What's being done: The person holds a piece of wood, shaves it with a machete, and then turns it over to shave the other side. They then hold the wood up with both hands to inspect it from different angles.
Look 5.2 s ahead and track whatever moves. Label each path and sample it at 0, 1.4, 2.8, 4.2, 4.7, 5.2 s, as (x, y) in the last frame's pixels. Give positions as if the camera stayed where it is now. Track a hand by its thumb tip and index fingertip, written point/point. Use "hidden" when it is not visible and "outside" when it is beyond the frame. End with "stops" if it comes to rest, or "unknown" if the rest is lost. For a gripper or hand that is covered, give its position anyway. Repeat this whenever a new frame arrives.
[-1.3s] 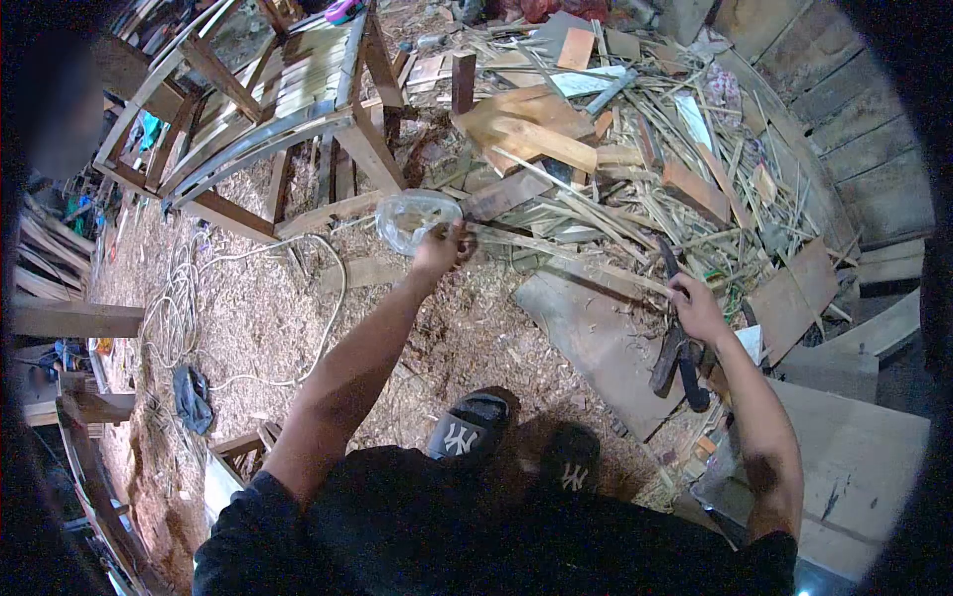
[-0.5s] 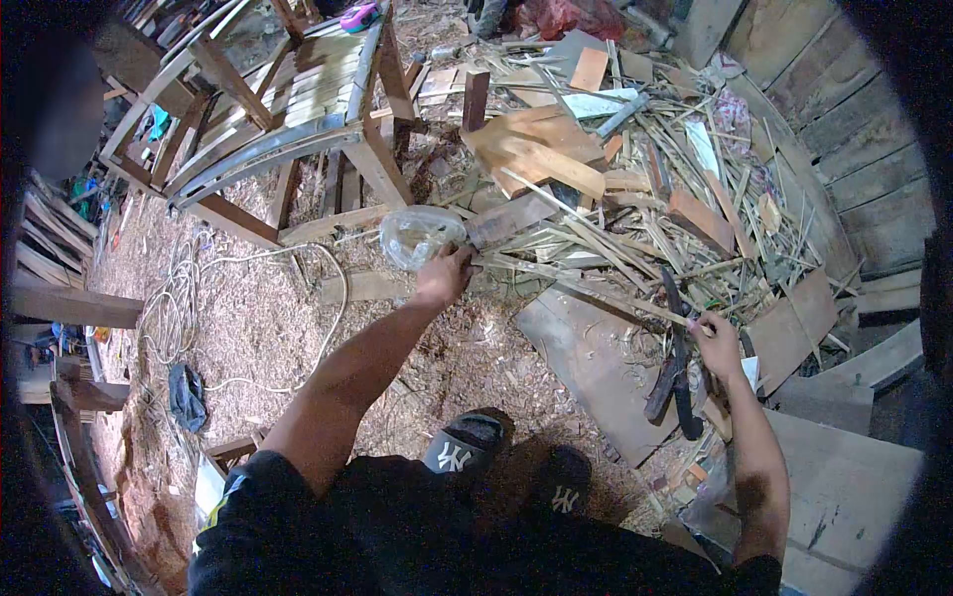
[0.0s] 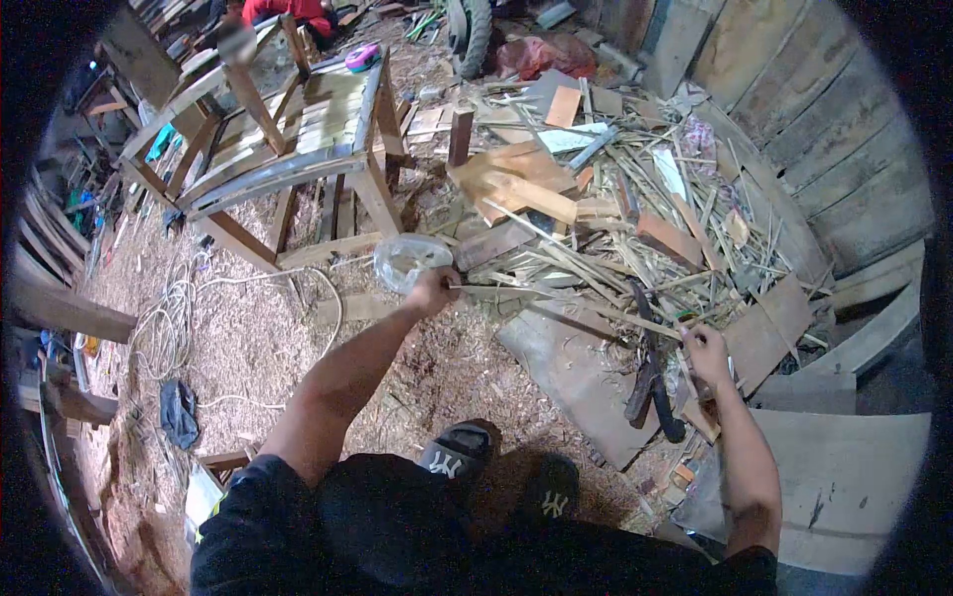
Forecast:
long thin wood strip: (566, 301) (583, 274) stops
short pale wood strip: (509, 292) (536, 264) (531, 257) (536, 261) (533, 254) (531, 252)
left hand: (460, 291)/(454, 282) (464, 226)/(481, 229) (458, 220)/(477, 223) (460, 208)/(468, 228) (459, 210)/(470, 223) (460, 209)/(479, 222)
right hand: (685, 328)/(691, 335) (689, 311)/(699, 319) (687, 307)/(696, 313) (685, 310)/(694, 317) stops

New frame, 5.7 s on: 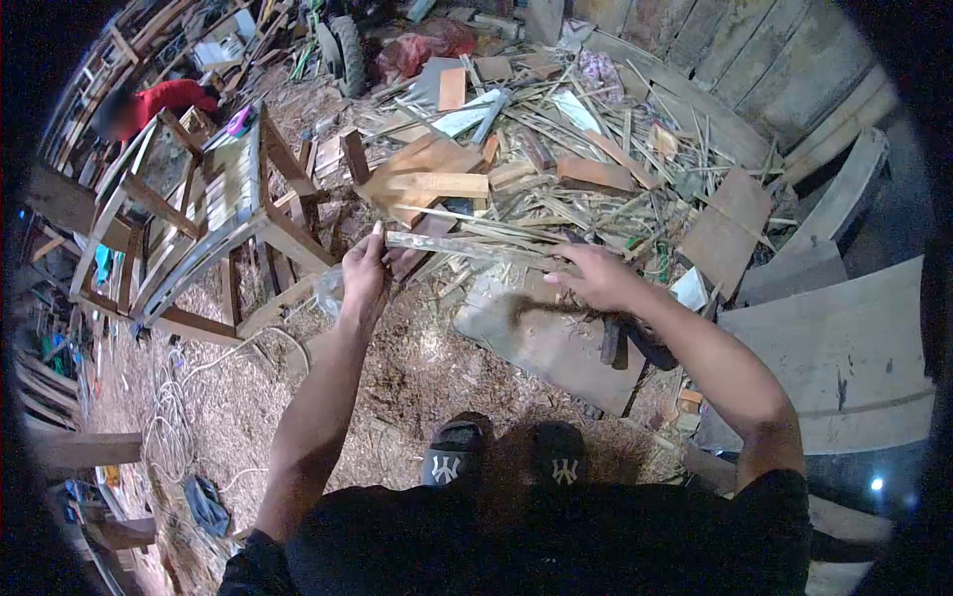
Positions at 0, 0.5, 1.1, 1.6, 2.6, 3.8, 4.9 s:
long thin wood strip: (514, 255) (515, 262) (516, 262) (524, 261) (527, 263) (524, 271) (511, 296)
short pale wood strip: (469, 249) (468, 253) (470, 253) (478, 253) (475, 257) (480, 266) (474, 301)
left hand: (375, 221)/(395, 230) (374, 224)/(395, 226) (374, 223)/(394, 223) (392, 229)/(405, 225) (407, 255)/(408, 245) (415, 256)/(416, 257) (460, 306)/(462, 298)
right hand: (549, 275)/(550, 248) (546, 279)/(546, 259) (549, 280)/(550, 262) (556, 272)/(559, 259) (561, 273)/(564, 258) (554, 279)/(559, 267) (524, 299)/(521, 288)

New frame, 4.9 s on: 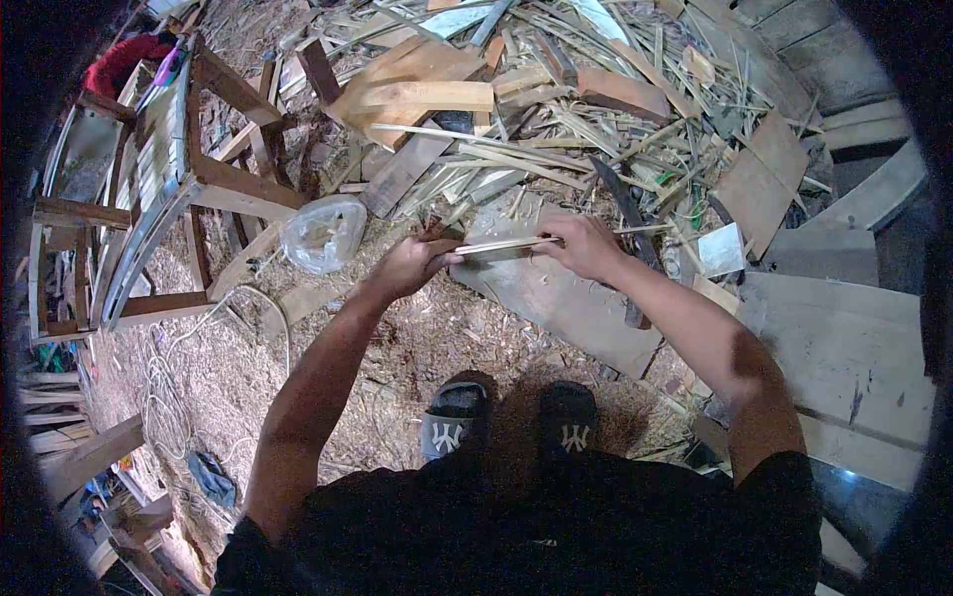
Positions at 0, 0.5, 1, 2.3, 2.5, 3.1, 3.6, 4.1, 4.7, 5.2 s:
black-handled machete: (637, 226) (637, 226) (637, 226) (569, 291) (554, 286) (543, 285) (545, 283) (546, 285) stops
short pale wood strip: (476, 247) (474, 245) (472, 244) (465, 259) (464, 260) (463, 263) (462, 262) (463, 263) (470, 261) (479, 256)
left hand: (459, 254)/(461, 240) (459, 250)/(454, 238) (455, 256)/(447, 242) (440, 279)/(439, 264) (439, 281)/(441, 261) (447, 271)/(440, 272) (446, 268)/(440, 277) (446, 270)/(441, 272) (445, 283)/(456, 258) (444, 280)/(472, 256)
right hand: (540, 248)/(537, 232) (538, 244)/(539, 227) (560, 235)/(556, 214) (599, 350)/(613, 312) (578, 351)/(582, 312) (569, 346)/(570, 310) (574, 344)/(575, 309) (571, 344)/(571, 306) (570, 347)/(571, 312) (572, 351)/(570, 317)

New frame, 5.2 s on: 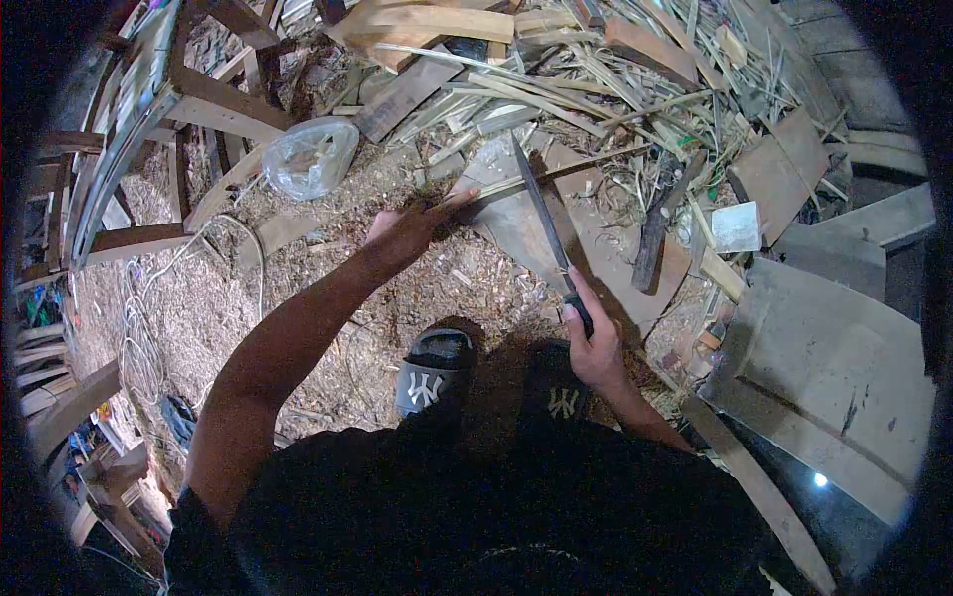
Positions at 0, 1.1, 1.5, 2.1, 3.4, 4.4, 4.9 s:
black-handled machete: (552, 234) (552, 236) (532, 194) (574, 219) (594, 247) (552, 240) (553, 246)
short pale wood strip: (479, 191) (481, 184) (483, 187) (470, 186) (452, 188) stops
left hand: (437, 214)/(472, 190) (422, 222)/(468, 192) (427, 227)/(467, 195) (445, 211)/(463, 177) (431, 235)/(459, 202) (444, 238)/(476, 203) (459, 238)/(485, 203)
right hand: (574, 305)/(576, 267) (576, 305)/(575, 265) (555, 261)/(556, 222) (591, 286)/(602, 245) (591, 325)/(592, 322) (570, 306)/(569, 271) (573, 312)/(574, 275)

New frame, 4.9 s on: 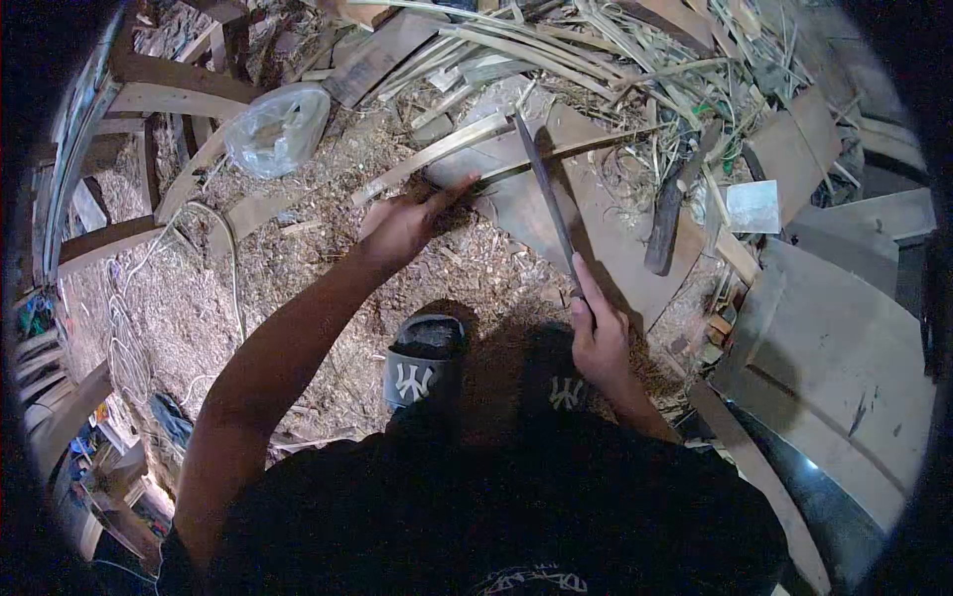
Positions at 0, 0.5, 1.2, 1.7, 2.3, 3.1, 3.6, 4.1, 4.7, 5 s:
black-handled machete: (557, 221) (560, 216) (576, 206) (575, 216) (573, 214) (629, 172) (573, 208) (564, 219) (589, 222) (583, 216)
left hand: (446, 211)/(477, 171) (455, 213)/(473, 173) (460, 213)/(476, 169) (452, 214)/(469, 175) (459, 219)/(470, 174) (459, 221)/(476, 175) (466, 227)/(478, 181) (469, 225)/(482, 179) (460, 228)/(477, 183) (468, 232)/(483, 183)
right hand: (579, 298)/(581, 255) (592, 286)/(588, 246) (607, 274)/(598, 244) (602, 272)/(591, 244) (596, 281)/(586, 263) (656, 268)/(655, 216) (608, 267)/(600, 225) (585, 284)/(592, 248) (604, 299)/(603, 255) (617, 279)/(608, 239)

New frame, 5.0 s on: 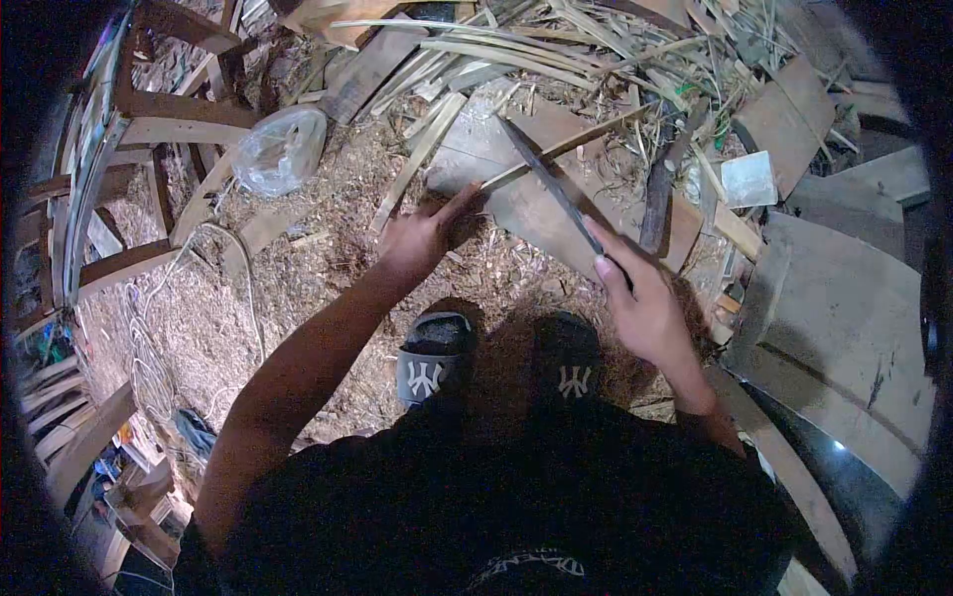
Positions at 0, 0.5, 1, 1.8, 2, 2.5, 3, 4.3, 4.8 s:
black-handled machete: (566, 203) (558, 207) (585, 191) (556, 213) (549, 215) (553, 158) (584, 147) (641, 117) (570, 194)
long thin wood strip: (517, 170) (517, 160) (519, 153) (509, 150) (506, 149) (506, 148) (506, 149) (511, 154) (511, 157)
left hand: (465, 231)/(474, 182) (449, 220)/(470, 173) (453, 209)/(467, 170) (432, 195)/(464, 159) (424, 192)/(469, 156) (456, 193)/(465, 161) (456, 201)/(467, 159) (455, 203)/(467, 162) (468, 209)/(482, 168)
right hand: (605, 259)/(593, 222) (590, 265)/(593, 224) (629, 271)/(620, 203) (586, 294)/(597, 244) (580, 295)/(586, 244) (588, 277)/(587, 228) (612, 268)/(608, 220) (660, 231)/(651, 175) (606, 245)/(595, 211)

